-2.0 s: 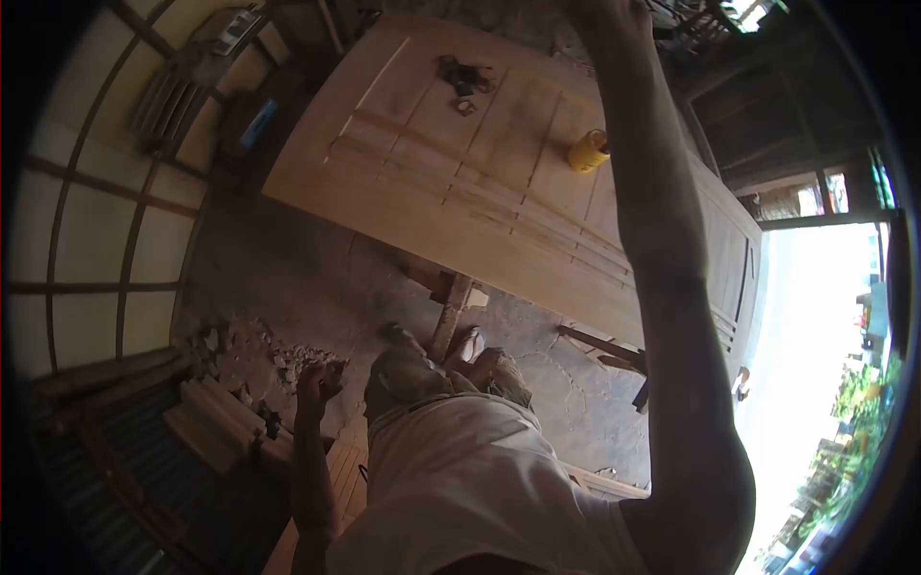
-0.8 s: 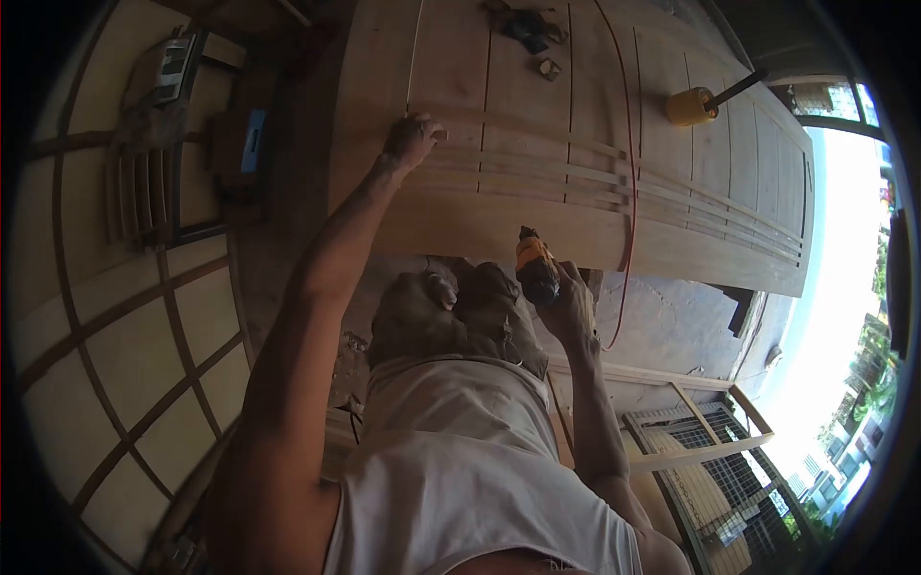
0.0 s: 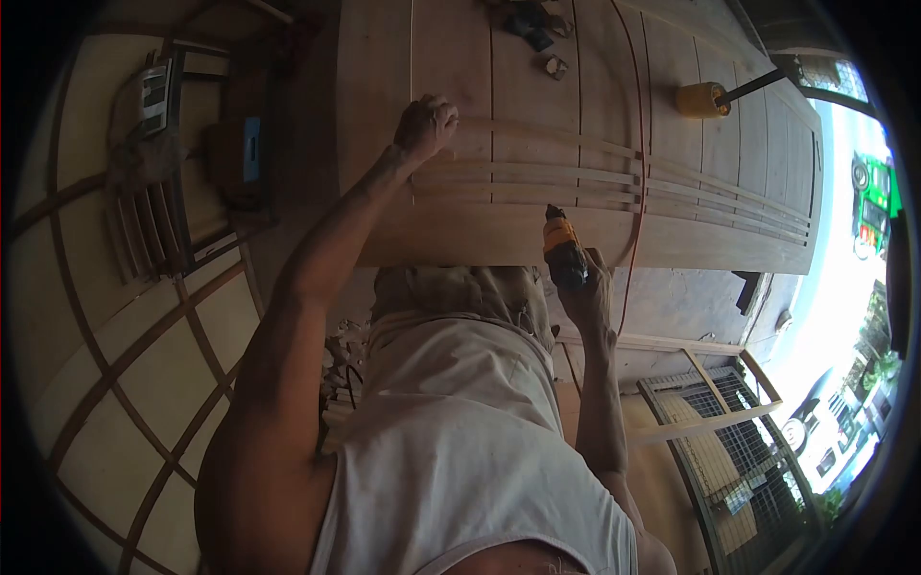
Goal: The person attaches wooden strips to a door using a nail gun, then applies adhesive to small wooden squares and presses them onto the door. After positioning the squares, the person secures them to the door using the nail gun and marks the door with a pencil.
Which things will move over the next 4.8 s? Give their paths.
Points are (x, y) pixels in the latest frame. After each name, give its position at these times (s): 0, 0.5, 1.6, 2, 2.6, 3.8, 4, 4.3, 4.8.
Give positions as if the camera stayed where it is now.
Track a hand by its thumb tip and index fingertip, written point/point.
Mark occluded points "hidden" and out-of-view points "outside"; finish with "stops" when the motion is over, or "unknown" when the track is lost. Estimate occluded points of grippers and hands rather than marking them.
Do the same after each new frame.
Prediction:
yellow and black nail gun: (563, 247) (544, 242) (545, 240) (520, 202) (441, 178) (506, 172) (503, 166) (503, 163) (487, 243)
orange air hose: (643, 180) (643, 180) (643, 180) (617, 162) (575, 134) (597, 149) (599, 149) (605, 156) (595, 206)
left hand: (457, 127)/(453, 121) (446, 152)/(436, 149) (425, 146)/(430, 142) (425, 140)/(423, 143) (459, 135)/(450, 131) (442, 152)/(441, 138) (441, 150)/(442, 139) (445, 144)/(445, 136) (433, 174)/(455, 156)
right hand: (560, 270)/(570, 251) (545, 264)/(553, 243) (547, 261)/(553, 239) (508, 227)/(516, 218) (428, 197)/(437, 191) (490, 184)/(498, 190) (487, 176)/(494, 186) (487, 170)/(496, 174) (477, 268)/(496, 247)

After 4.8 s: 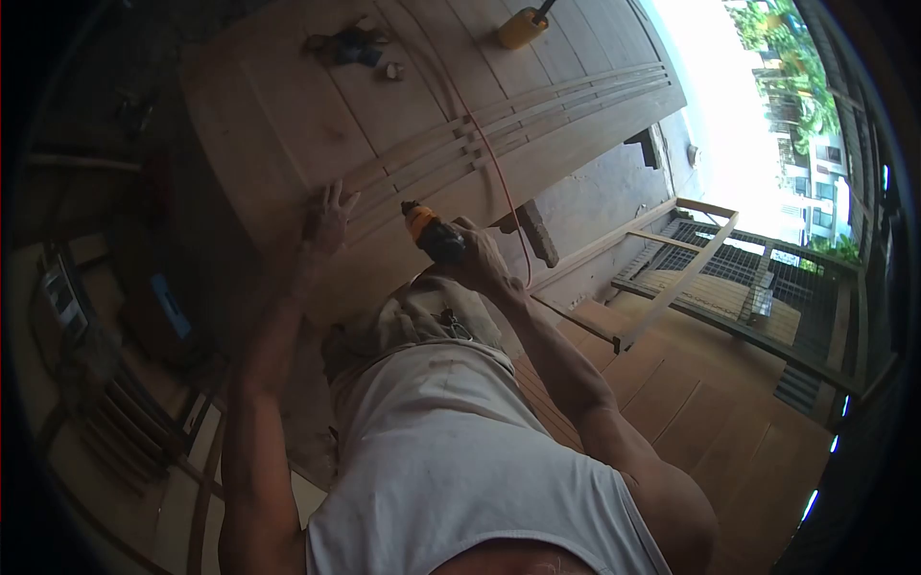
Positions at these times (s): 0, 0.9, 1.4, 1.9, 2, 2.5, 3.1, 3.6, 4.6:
yellow and black nail gun: (430, 233) (602, 205) (599, 195) (585, 178) (585, 177) (569, 146) (536, 110) (523, 107) (603, 171)
orange air hose: (491, 155) (506, 217) (505, 189) (502, 185) (504, 185) (516, 181) (502, 173) (508, 176) (513, 189)
left hand: (346, 216)/(355, 189) (491, 137)/(492, 114) (485, 127)/(484, 122) (493, 125)/(493, 119) (492, 128)/(491, 112) (486, 133)/(476, 108) (487, 133)/(473, 110) (490, 130)/(476, 110) (494, 125)/(493, 101)
right hand: (436, 258)/(439, 232) (598, 214)/(586, 202) (595, 201)/(583, 196) (580, 188)/(569, 185) (580, 185)/(569, 184) (567, 156)/(560, 159) (539, 120)/(541, 128) (526, 116)/(527, 122) (596, 177)/(593, 178)

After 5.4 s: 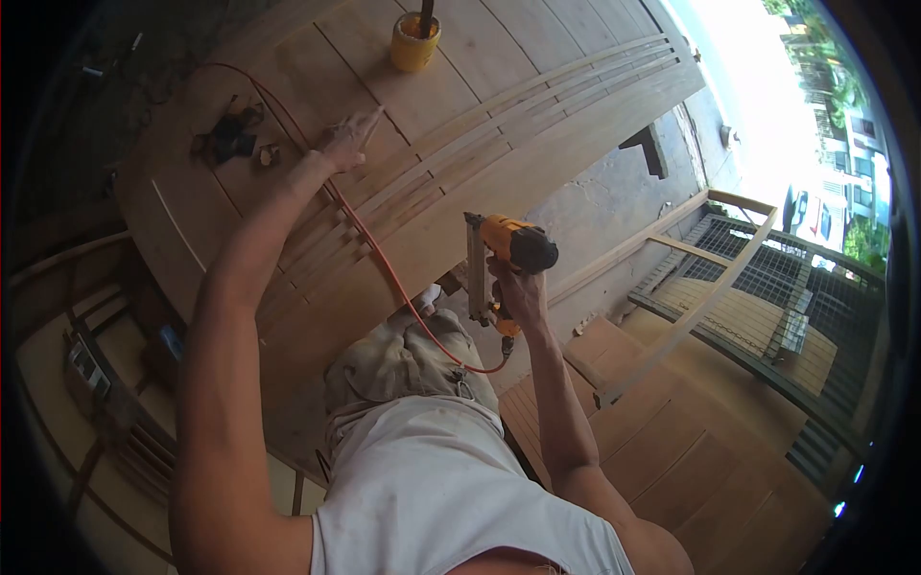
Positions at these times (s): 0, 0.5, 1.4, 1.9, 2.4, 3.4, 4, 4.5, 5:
yellow and black nail gun: (505, 246) (497, 144) (481, 133) (362, 246) (314, 240) (456, 263) (388, 337) (209, 423) (148, 404)
orange air hose: (374, 247) (351, 249) (339, 268) (299, 340) (284, 350) (260, 312) (266, 369) (183, 340) (134, 318)
left hand: (363, 152)/(375, 115) (311, 216)/(299, 197) (296, 223)/(284, 203) (250, 300)/(242, 294) (238, 299)/(237, 301) (300, 339)/(287, 320) (396, 405)/(380, 382) (248, 443)/(241, 436) (172, 431)/(164, 420)
right hand: (496, 262)/(496, 259) (494, 155)/(498, 160) (472, 152)/(476, 158) (363, 265)/(370, 263) (312, 261)/(322, 259) (441, 277)/(445, 265) (373, 367)/(372, 351) (221, 473)/(212, 430) (265, 374)/(282, 337)

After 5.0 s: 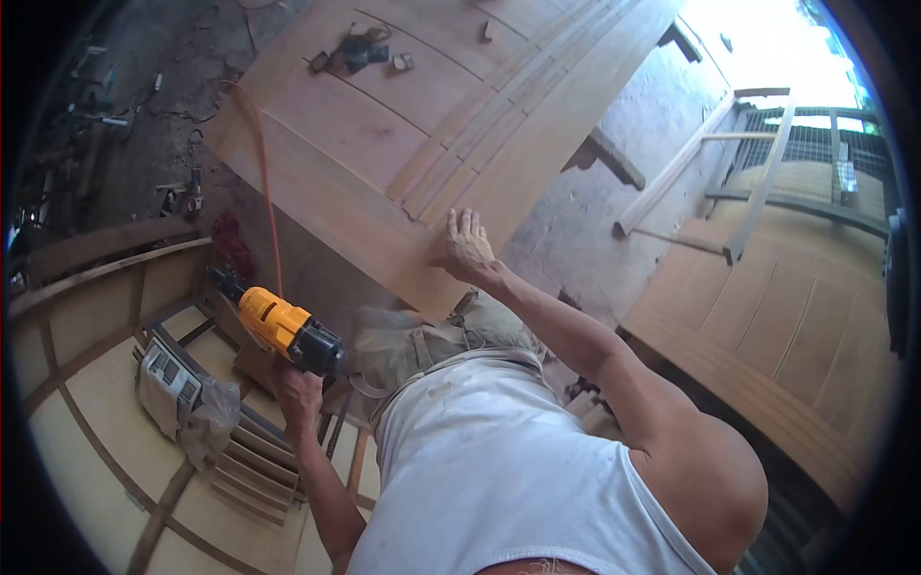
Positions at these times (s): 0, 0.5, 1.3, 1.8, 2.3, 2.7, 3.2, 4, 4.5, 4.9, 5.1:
yellow and black nail gun: (279, 325) (265, 277) (172, 201) (151, 124) (164, 91) (158, 69) (193, 16) outside outside outside outside
orange air hose: (269, 201) (203, 212) (166, 29) (173, 6) outside outside outside hidden hidden outside outside
left hand: (317, 358)/(305, 344) (257, 310)/(251, 296) (155, 236)/(155, 223) (132, 151)/(135, 150) (136, 103)/(137, 103) (136, 83)/(133, 87) (174, 26)/(169, 32) outside outside outside outside
right hand: (438, 263)/(456, 212) (439, 266)/(450, 216) (404, 242)/(436, 221) (254, 103)/(279, 85) (224, 113)/(259, 84) (226, 114)/(260, 85) (226, 110)/(260, 87) outside outside outside outside

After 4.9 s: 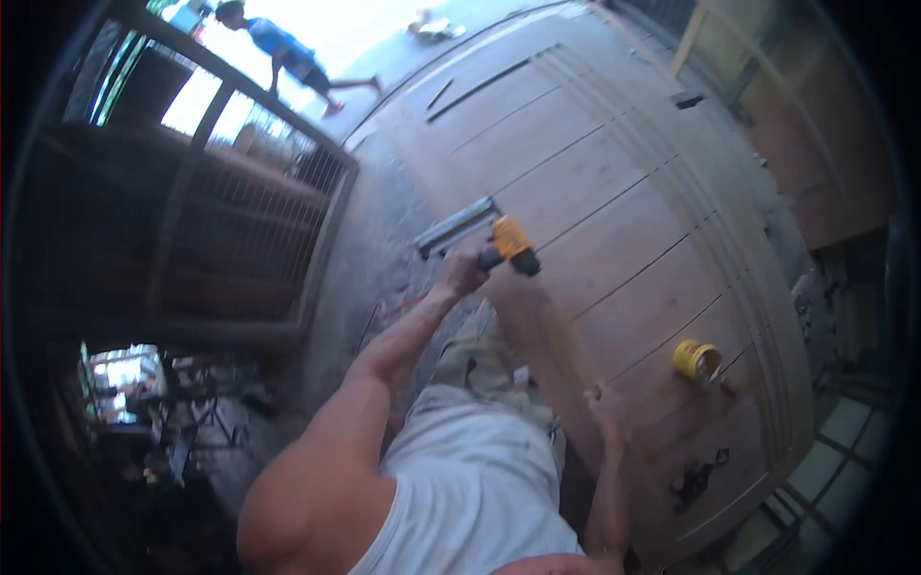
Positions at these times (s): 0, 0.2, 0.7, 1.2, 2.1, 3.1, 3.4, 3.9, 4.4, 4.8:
yellow and black nail gun: (498, 243) (499, 220) (500, 212) (500, 200) stops
orange air hose: (377, 316) (394, 274) (392, 267) (391, 264) stops
left hand: (488, 266)/(486, 255) (483, 243)/(479, 229) (484, 223)/(483, 201) (465, 201)/(466, 179) (632, 230)/(626, 200) unknown
right hand: (588, 409)/(598, 397) (582, 349)/(592, 341) (587, 145)/(592, 122) (629, 177)/(629, 150) (692, 276)/(693, 246) (747, 388)/(749, 360) (749, 421)/(757, 398) (747, 429)/(758, 417) (753, 437)/(752, 436) (758, 455)/(765, 453)

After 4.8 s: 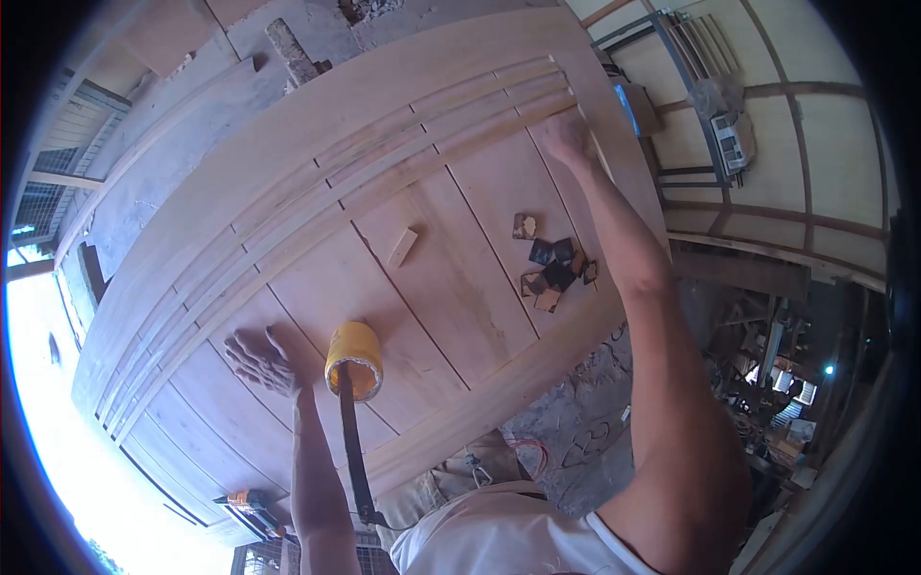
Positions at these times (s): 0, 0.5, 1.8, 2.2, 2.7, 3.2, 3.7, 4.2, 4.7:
yellow and black nail gun: (247, 507) (247, 507) (247, 507) (245, 513) (243, 505) (218, 554) (195, 541) (202, 558) (212, 555)
orange air hose: (321, 529) (321, 529) (308, 526) (313, 535) (299, 546) (287, 557) (250, 544) (265, 568) (482, 514)
left hand: (265, 334)/(229, 339) (261, 340)/(225, 347) outside/(303, 574) (276, 524)/(259, 525) (268, 514)/(259, 509) (245, 553)/(237, 551) (210, 529)/(213, 533) (221, 539)/(216, 541) (321, 552)/(318, 550)
right hand: (545, 128)/(545, 111) (482, 407)/(498, 410) (292, 501)/(289, 488) (412, 505)/(411, 492) (421, 523)/(427, 515) (387, 540)/(392, 535) (390, 528)/(393, 524) (424, 470)/(428, 472) (390, 274)/(417, 251)

